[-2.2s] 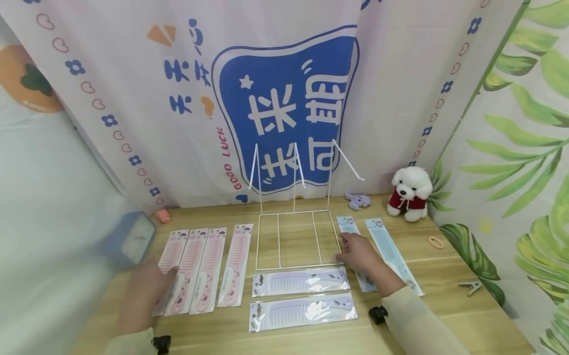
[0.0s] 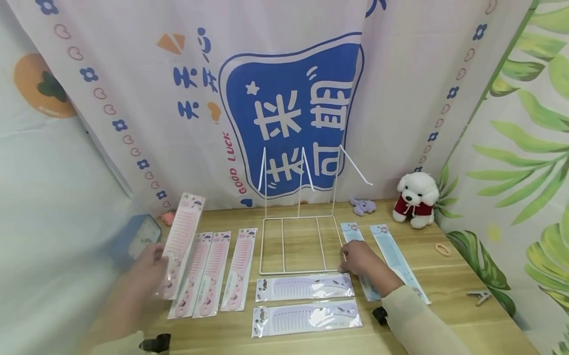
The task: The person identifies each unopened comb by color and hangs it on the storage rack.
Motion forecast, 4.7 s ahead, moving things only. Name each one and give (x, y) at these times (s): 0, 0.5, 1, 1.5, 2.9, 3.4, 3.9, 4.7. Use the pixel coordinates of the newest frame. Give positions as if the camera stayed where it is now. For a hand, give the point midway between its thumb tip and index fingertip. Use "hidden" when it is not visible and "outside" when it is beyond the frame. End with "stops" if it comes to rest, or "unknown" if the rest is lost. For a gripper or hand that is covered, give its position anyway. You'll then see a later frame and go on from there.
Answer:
pink comb in clear packet: (180, 246) (220, 232) (237, 232) (238, 231) (259, 191) (265, 186) stops
left hand: (159, 247) (199, 243) (213, 241) (214, 240) (243, 203) (252, 201) (252, 201) (248, 203)

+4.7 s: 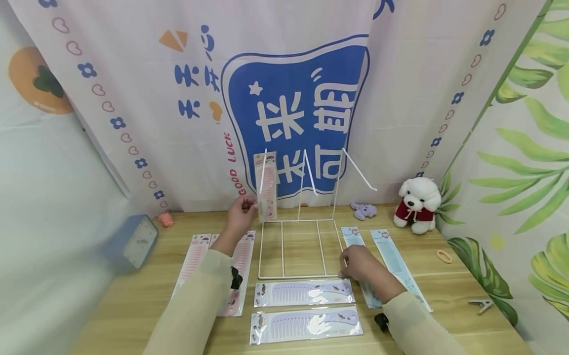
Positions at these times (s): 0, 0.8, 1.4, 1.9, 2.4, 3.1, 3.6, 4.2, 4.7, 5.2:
pink comb in clear packet: (190, 270) (190, 278) (182, 277) (170, 259) (209, 232) (245, 235) (244, 235) (250, 216) (257, 205) (264, 196)
left hand: (247, 205) (179, 267) (168, 272) (153, 251) (194, 237) (227, 238) (227, 237) (232, 218) (240, 206) (249, 204)

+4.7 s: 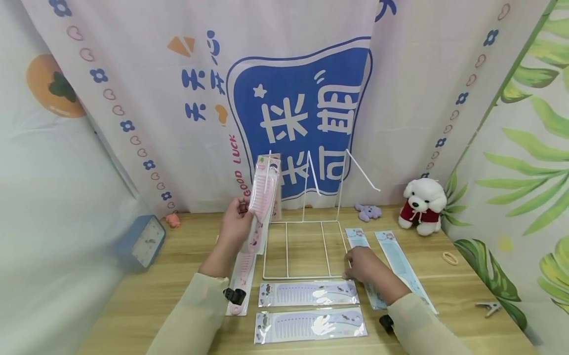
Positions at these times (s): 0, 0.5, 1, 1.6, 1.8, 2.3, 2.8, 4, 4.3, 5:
pink comb in clear packet: (261, 205) (268, 197) (271, 191) stops
pink comb in clear packet: (212, 283) (212, 283) (212, 283) (212, 283) (212, 283) (212, 283) hidden (208, 277) (205, 275) (210, 238)
left hand: (245, 207) (253, 204) (257, 200) (257, 200) (257, 200) (256, 201) (244, 226) (197, 266) (192, 263) (196, 232)

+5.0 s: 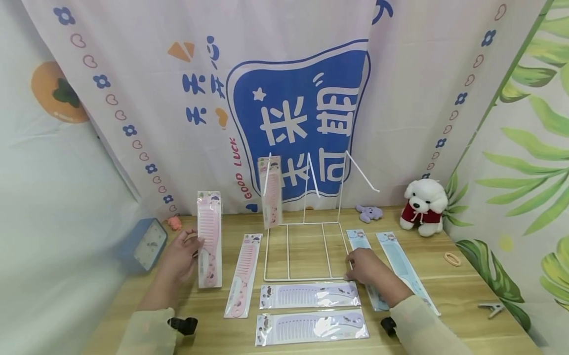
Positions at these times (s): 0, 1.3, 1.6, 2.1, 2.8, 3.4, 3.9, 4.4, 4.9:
pink comb in clear packet: (209, 240) (250, 236) (251, 235) (256, 222) (267, 200) (272, 195) stops
left hand: (197, 235) (233, 233) (234, 233) (241, 219) (253, 204) (257, 205) (257, 205) (256, 207) (249, 212)

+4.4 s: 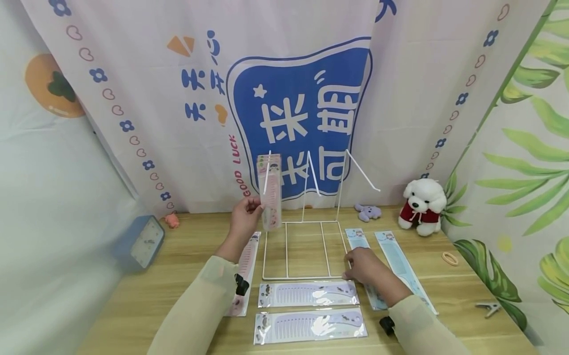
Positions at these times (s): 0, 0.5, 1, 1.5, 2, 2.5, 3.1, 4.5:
pink comb in clear packet: (247, 267) (247, 267) (247, 267) (237, 274) (219, 271) (217, 271) (215, 249) hidden
left hand: (255, 205) (248, 210) (239, 248) (226, 263) (196, 261) (200, 269) (197, 249) (235, 241)

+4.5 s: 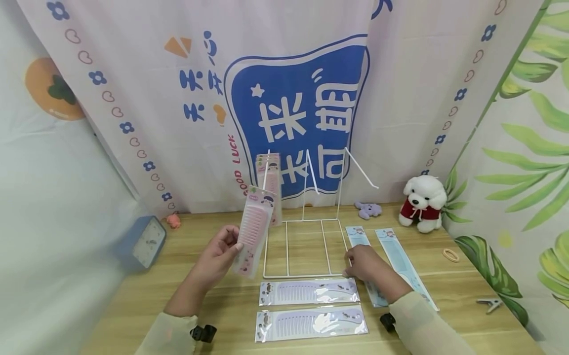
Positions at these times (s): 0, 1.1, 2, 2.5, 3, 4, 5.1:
pink comb in clear packet: (253, 232) (255, 228) (265, 207) (269, 197) stops
left hand: (235, 240) (238, 234) (250, 215) (255, 212) (254, 209) (250, 215) (261, 261)

